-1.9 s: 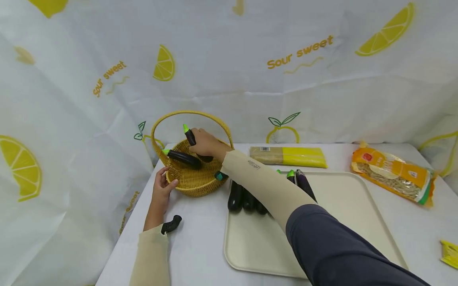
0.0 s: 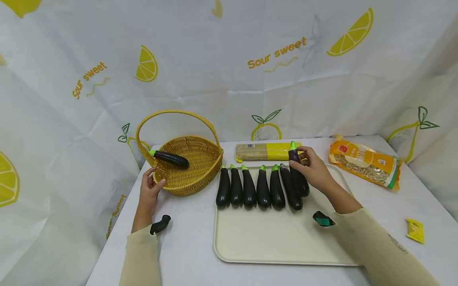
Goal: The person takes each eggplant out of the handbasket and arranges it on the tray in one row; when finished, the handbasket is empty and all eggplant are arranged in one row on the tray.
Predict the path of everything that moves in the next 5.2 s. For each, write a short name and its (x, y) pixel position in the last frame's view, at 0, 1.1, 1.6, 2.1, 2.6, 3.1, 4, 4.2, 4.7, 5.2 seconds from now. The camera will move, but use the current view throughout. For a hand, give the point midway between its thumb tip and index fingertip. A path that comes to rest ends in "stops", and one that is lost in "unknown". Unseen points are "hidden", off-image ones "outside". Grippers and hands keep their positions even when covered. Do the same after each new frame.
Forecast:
dark purple eggplant with green stem: (298, 172) (303, 188) (303, 187) (303, 185) (303, 185) (303, 185) (303, 185) (303, 185) (303, 185) hidden
dark purple eggplant with green stem: (170, 159) (170, 159) (170, 159) (170, 159) (169, 158) (166, 163) (185, 164) (194, 164) (226, 167) (259, 170)
right hand: (299, 155) (304, 166) (258, 156) (196, 158) (164, 152) (160, 159) (175, 151) (183, 152) (213, 154) (249, 160)

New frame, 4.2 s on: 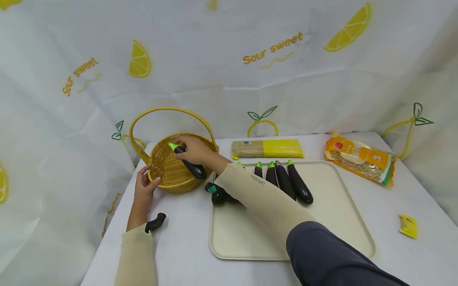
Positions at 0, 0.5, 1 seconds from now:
dark purple eggplant with green stem: (190, 162) (221, 165) (255, 167)
right hand: (179, 150) (209, 152) (245, 157)

